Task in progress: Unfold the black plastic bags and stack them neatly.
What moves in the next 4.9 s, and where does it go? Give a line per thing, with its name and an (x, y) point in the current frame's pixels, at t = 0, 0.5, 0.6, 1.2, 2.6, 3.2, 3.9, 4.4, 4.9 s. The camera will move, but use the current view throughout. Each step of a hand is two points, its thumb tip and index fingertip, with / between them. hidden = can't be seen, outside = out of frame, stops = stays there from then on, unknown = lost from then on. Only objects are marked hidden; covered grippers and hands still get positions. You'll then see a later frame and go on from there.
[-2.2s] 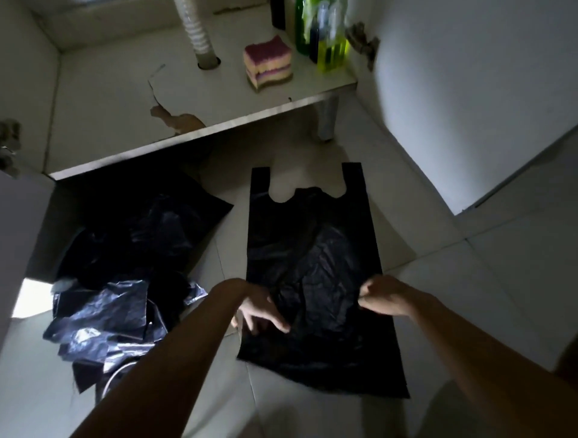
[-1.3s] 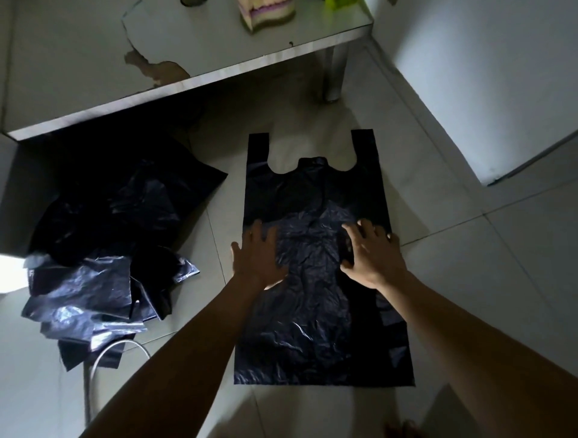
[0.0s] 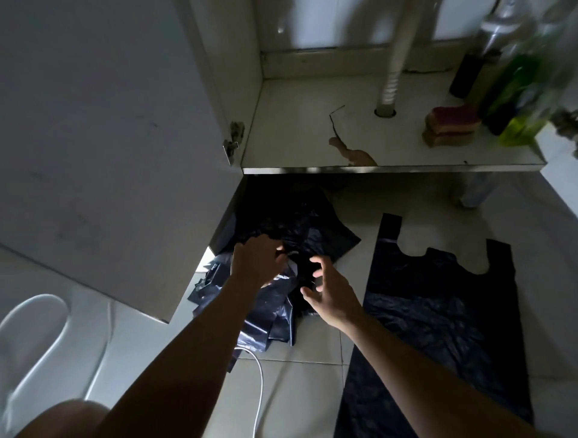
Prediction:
black plastic bag: (284, 257) (292, 207) (302, 193) (469, 127) outside outside (550, 230) (473, 311) (447, 354)
left hand: (285, 254)/(281, 249) (272, 140)/(274, 133) (285, 112)/(286, 108) (480, 40)/(452, 29) outside outside (496, 217)/(484, 214) (450, 349)/(428, 338) (419, 408)/(404, 393)
right hand: (301, 288)/(310, 259) (304, 297)/(290, 284) (308, 287)/(300, 259) outside/(573, 77) outside outside outside (577, 394)/(574, 400) outside

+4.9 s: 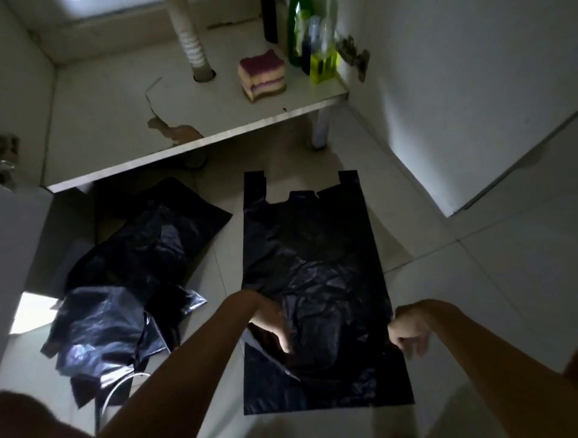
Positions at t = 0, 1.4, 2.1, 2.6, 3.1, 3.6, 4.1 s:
black plastic bag: (314, 289) (317, 301) (316, 293) (315, 292) (314, 292) (315, 292) (317, 299)
left hand: (292, 348)/(287, 339) (294, 243)/(272, 222) stops
right hand: (408, 352)/(405, 350) (361, 202)/(374, 211) (356, 170)/(356, 168) (352, 183)/(364, 178) (342, 170)/(358, 174) (352, 169)/(364, 163) (346, 257)/(348, 241)

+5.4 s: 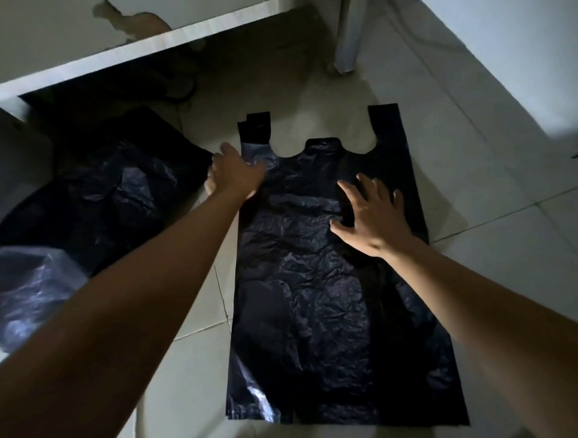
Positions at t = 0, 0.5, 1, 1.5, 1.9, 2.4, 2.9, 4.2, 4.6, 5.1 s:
black plastic bag: (330, 275) (331, 270) (321, 224) stops
black plastic bag: hidden hidden hidden (88, 194) (89, 203) (58, 211) outside outside outside outside
left hand: (260, 159)/(231, 153) (250, 141)/(236, 144) (283, 193)/(271, 173) (185, 183)/(167, 163) (98, 244)/(84, 221) outside outside outside unknown
right hand: (331, 222)/(343, 181) (327, 222)/(341, 182) (322, 222)/(340, 180) (266, 221)/(265, 192) (135, 269)/(149, 247) (103, 265)/(124, 257) (50, 232)/(102, 158) unknown

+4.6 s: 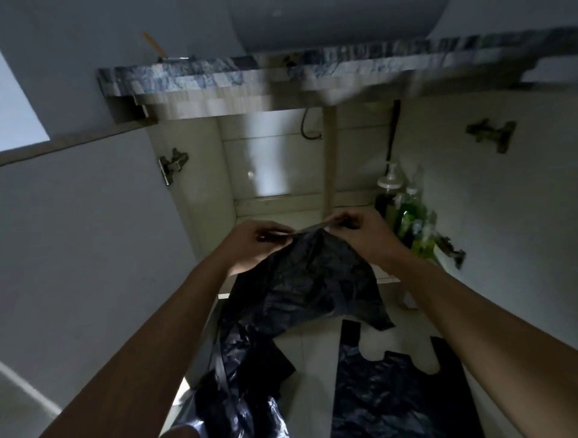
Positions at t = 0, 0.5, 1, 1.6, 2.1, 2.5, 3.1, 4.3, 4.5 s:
black plastic bag: (307, 280) (387, 280) (415, 276) (446, 299) (426, 392) (415, 437) outside stops
left hand: (289, 240)/(292, 236) (362, 213)/(354, 218) (366, 191)/(341, 180) (373, 302)/(367, 292) (369, 421)/(363, 408) outside outside (379, 425)/(361, 385) (376, 377)/(359, 348)
right hand: (327, 226)/(325, 225) (402, 232)/(421, 235) (508, 202)/(508, 207) (532, 331)/(531, 328) outside outside outside outside/(449, 430) (431, 419)/(444, 391)

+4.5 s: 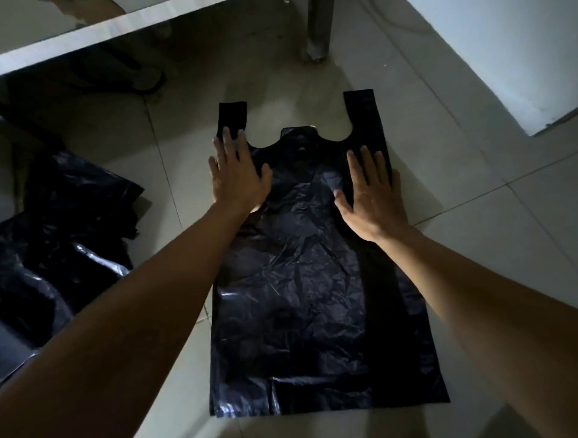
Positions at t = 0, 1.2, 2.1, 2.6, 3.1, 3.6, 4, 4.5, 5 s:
black plastic bag: hidden (71, 225) (5, 231) outside outside hidden hidden hidden hidden
left hand: (266, 165)/(238, 134) (259, 205)/(253, 173) outside unknown
right hand: (336, 192)/(354, 154) (304, 228)/(301, 195) (106, 275)/(112, 277) (23, 244)/(97, 223) unknown

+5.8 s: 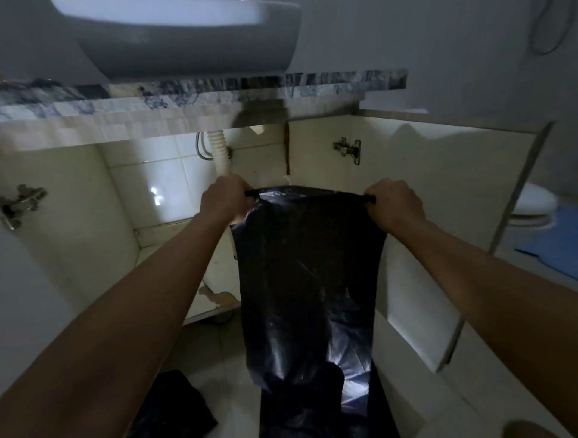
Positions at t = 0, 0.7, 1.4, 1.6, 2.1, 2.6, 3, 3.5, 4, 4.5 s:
black plastic bag: (309, 284) (328, 341) outside outside outside stops
left hand: (258, 198)/(253, 196) (276, 352)/(267, 344) outside outside outside/(294, 433) outside outside/(293, 416) outside/(300, 433) (156, 428)/(134, 412) outside
right hand: (374, 204)/(373, 216) (415, 355)/(412, 357) outside outside outside/(360, 437) outside outside/(351, 431) outside outside outside

